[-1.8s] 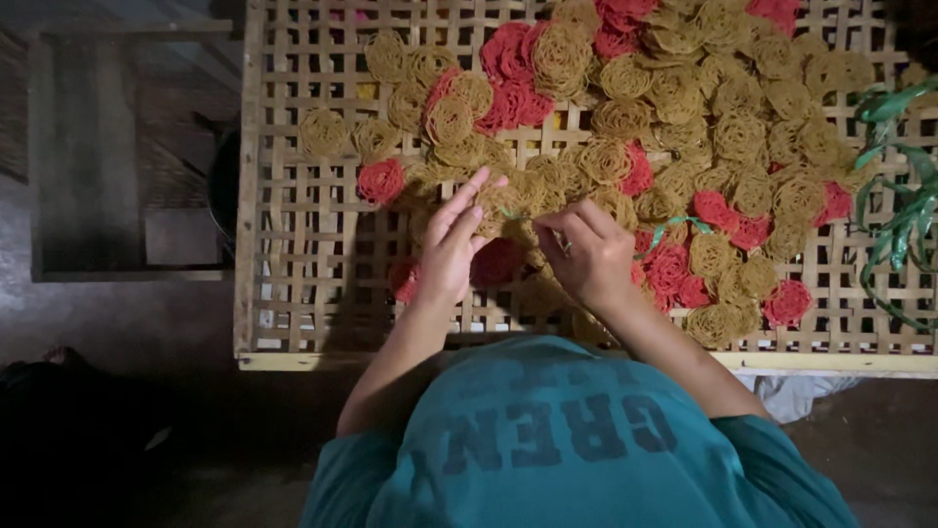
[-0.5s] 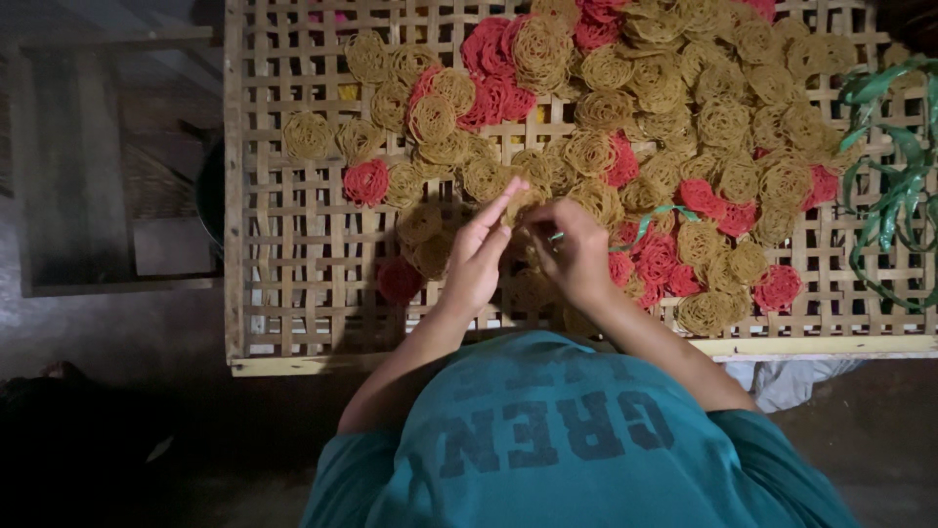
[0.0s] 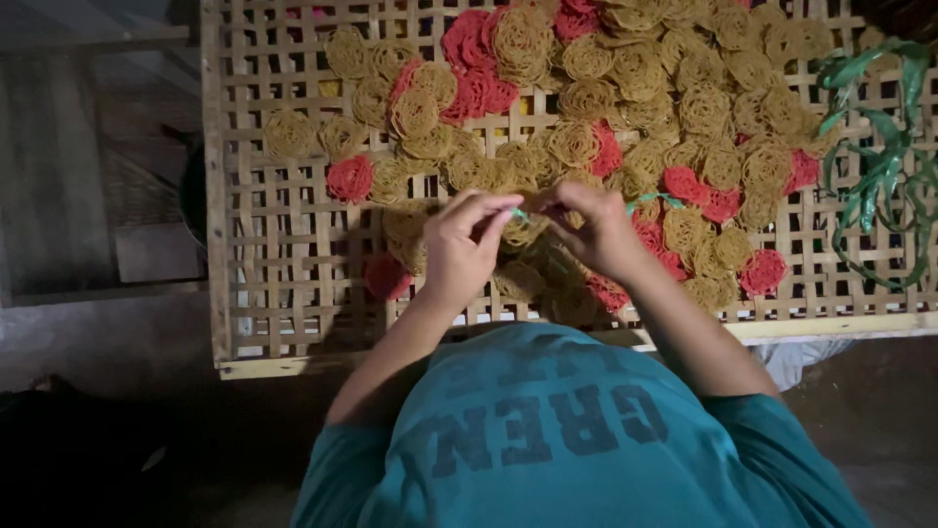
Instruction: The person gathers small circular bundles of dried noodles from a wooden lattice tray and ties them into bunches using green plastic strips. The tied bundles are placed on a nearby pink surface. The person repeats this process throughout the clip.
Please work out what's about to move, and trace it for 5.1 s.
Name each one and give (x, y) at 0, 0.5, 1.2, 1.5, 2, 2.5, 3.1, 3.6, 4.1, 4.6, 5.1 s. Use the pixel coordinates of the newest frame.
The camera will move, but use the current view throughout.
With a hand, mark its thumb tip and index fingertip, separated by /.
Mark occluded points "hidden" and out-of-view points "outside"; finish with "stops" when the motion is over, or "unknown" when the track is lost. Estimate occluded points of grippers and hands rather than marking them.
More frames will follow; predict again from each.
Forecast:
green plastic strip strung with noodle rounds: (539, 252) (568, 264) (548, 229) (527, 214) (557, 243) (565, 214) (575, 216) (611, 224) (616, 228) (616, 250) (623, 250)
left hand: (509, 210)/(516, 199) (555, 223)/(562, 210) (464, 199)/(451, 156) (548, 216)/(551, 194) (509, 246)/(505, 225) (501, 203)/(506, 211) (499, 198)/(509, 210) (502, 214)/(509, 229) (510, 222)/(516, 238) (495, 251)/(509, 257) (497, 250)/(509, 259)
right hand: (545, 223)/(541, 204) (563, 230)/(561, 202) (583, 177)/(581, 180) (542, 190)/(540, 169) (617, 268)/(622, 253) (727, 209)/(734, 198) (631, 220)/(632, 220) (710, 217)/(707, 219) (666, 235)/(704, 226) (657, 278)/(725, 263) (652, 282)/(730, 266)

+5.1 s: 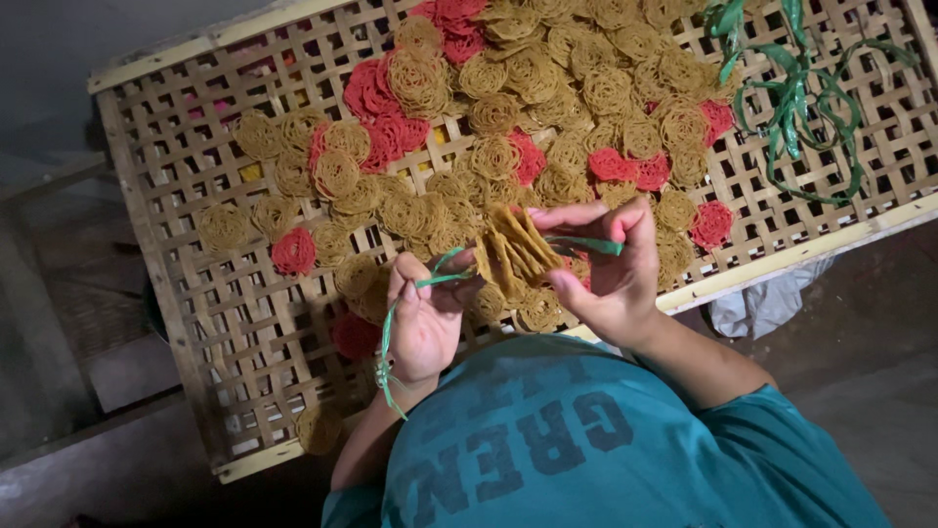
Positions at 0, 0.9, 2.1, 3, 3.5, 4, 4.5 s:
green plastic strip strung with noodle rounds: (516, 251) (495, 252) (474, 269) (478, 288) (485, 269) (482, 260) (468, 261)
red noodle round: (295, 251) (295, 251) (308, 246) (433, 234) (471, 246) (472, 242) (461, 240)
red noodle round: (355, 334) (355, 334) (355, 334) (355, 334) (355, 334) (362, 307) (369, 283)
left hand: (408, 284)/(425, 289) (478, 238)/(498, 240) (312, 253)/(286, 235) (423, 262)/(431, 244) (434, 251)/(435, 239) (383, 277)/(366, 251) (381, 288)/(373, 269)
right hand: (547, 273)/(605, 238) (526, 228)/(512, 197) (466, 237)/(454, 230) (437, 259)/(432, 246) (483, 236)/(467, 223) (470, 224)/(467, 229) (459, 245)/(460, 236)

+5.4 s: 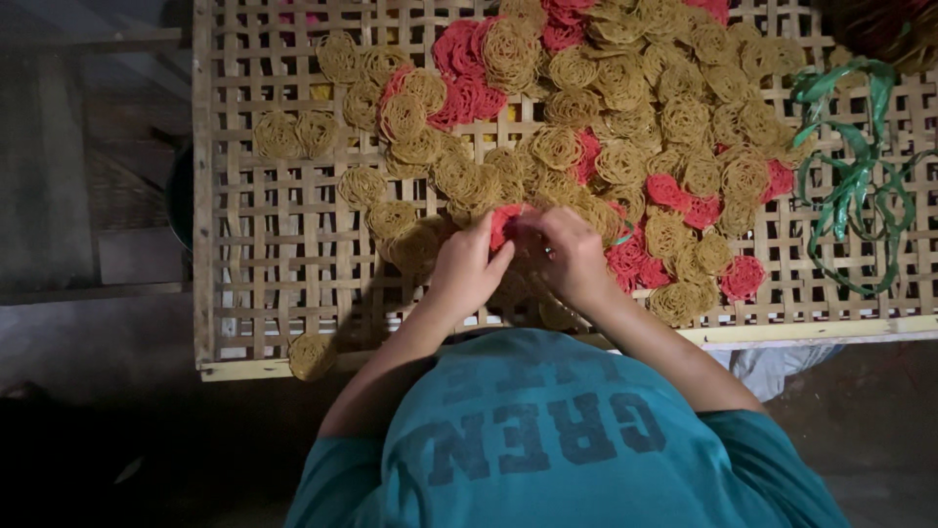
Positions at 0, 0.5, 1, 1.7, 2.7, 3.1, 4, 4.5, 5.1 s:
green plastic strip strung with noodle rounds: (536, 264) (548, 257) (556, 237) (564, 240) (531, 239) (524, 243) (531, 240) (520, 239) (511, 235)
red noodle round: (506, 224) (526, 229) (539, 238) hidden hidden hidden hidden hidden hidden
tan noodle round: (403, 117) (403, 117) (403, 117) (413, 126) (489, 187) (491, 189) (511, 220) (502, 243) (499, 237)
tan noodle round: (317, 133) (317, 133) (317, 133) (317, 133) (317, 133) (317, 133) (317, 133) (317, 133) (428, 211)
left hand: (512, 246)/(501, 213) (515, 221)/(522, 212) (529, 203)/(538, 193) (423, 145)/(399, 104) (477, 205)/(487, 177) (490, 210)/(501, 188) (497, 200)/(500, 198) (463, 179)/(467, 163) (430, 191)/(430, 177)
right hand: (521, 234)/(521, 219) (543, 226)/(538, 205) (573, 223)/(555, 201) (573, 203)/(573, 198) (516, 197)/(520, 193) (517, 213)/(515, 194) (546, 219)/(539, 208) (557, 193)/(554, 194) (513, 200)/(514, 192)

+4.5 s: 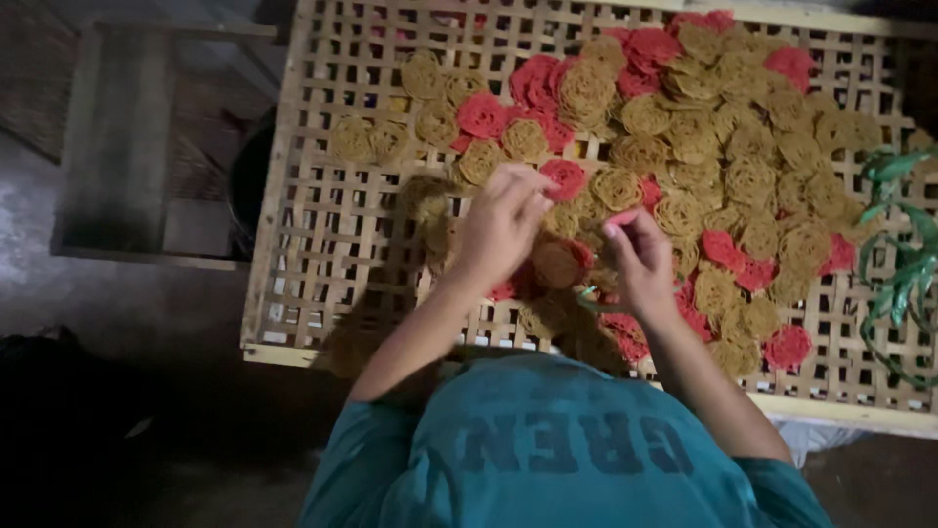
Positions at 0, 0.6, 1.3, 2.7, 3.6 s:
tan noodle round: (387, 141) (482, 222) (567, 229) hidden hidden
tan noodle round: (437, 122) (437, 122) (437, 122) (426, 119) (566, 236)
left hand: (521, 197)/(528, 183) (483, 203)/(484, 190) (532, 234)/(542, 218) (435, 150)/(429, 116) (549, 223)/(556, 213)
right hand: (610, 225)/(607, 225) (567, 225)/(570, 217) (567, 230)/(572, 218) (595, 231)/(594, 228) (575, 234)/(579, 206)

